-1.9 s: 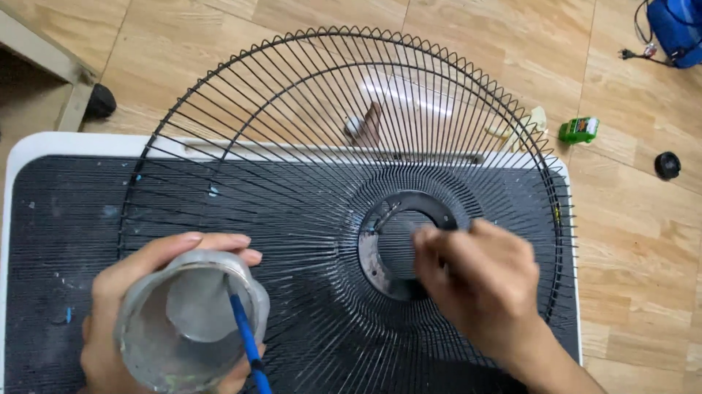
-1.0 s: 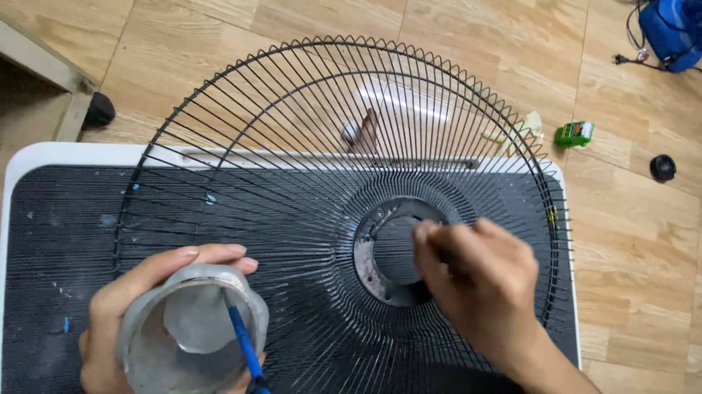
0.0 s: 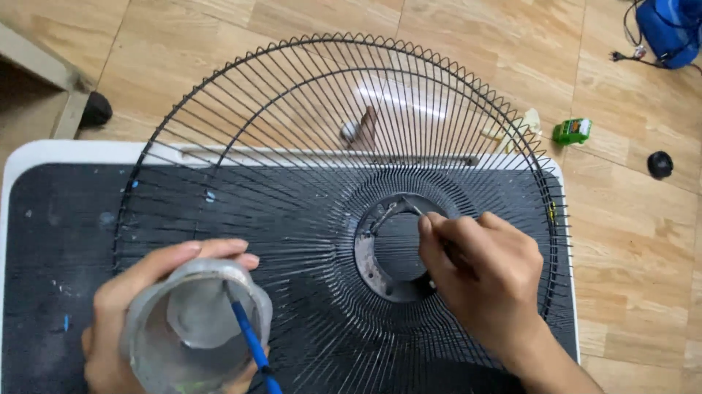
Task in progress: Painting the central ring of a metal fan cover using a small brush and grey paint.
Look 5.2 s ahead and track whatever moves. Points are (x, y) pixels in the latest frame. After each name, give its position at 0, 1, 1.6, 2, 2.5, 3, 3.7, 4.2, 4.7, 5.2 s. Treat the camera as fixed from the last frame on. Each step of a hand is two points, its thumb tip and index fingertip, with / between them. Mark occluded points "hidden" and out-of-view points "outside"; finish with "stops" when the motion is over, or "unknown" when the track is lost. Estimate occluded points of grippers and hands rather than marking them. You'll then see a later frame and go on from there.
thin metal-tipped tool: (438, 235) (427, 248) (430, 245) (429, 242) (424, 242) (429, 237) (422, 238) (427, 235) (425, 232) (422, 232)
left hand: (254, 302)/(189, 255) (259, 328)/(185, 259) (253, 310)/(186, 256) (260, 310)/(184, 255) (263, 328)/(188, 257) (271, 335)/(190, 254) (271, 335)/(186, 260) (273, 332)/(190, 257) (273, 339)/(187, 259) (275, 329)/(186, 253)
right hand: (420, 228)/(433, 249) (422, 227)/(436, 257) (419, 232)/(432, 255) (417, 231)/(431, 253) (419, 222)/(437, 257) (416, 227)/(431, 248) (413, 224)/(430, 247) (413, 226)/(428, 249) (405, 227)/(422, 248) (404, 226)/(420, 249)

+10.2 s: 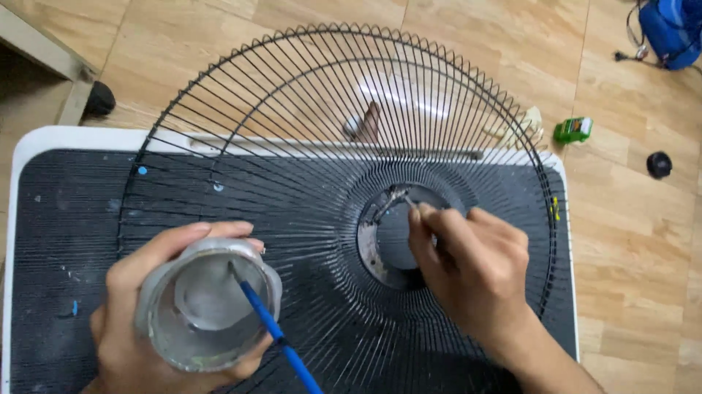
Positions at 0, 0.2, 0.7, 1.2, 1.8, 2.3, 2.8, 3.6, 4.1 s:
thin metal-tipped tool: (427, 223) (422, 228) (433, 228) (446, 237) (444, 240) (448, 236) (449, 242) (447, 236) (435, 236)
left hand: (281, 318)/(193, 237) (279, 320)/(193, 237) (281, 317)/(198, 233) (278, 309)/(200, 236) (282, 310)/(197, 233) (279, 312)/(197, 233) (272, 303)/(199, 232) (281, 329)/(197, 235) (286, 329)/(201, 236)
right hand: (416, 216)/(426, 235) (415, 217)/(428, 240) (423, 219)/(434, 243) (430, 221)/(442, 247) (433, 221)/(447, 250) (436, 218)/(450, 258) (442, 215)/(453, 256) (430, 217)/(444, 251) (422, 226)/(438, 256)

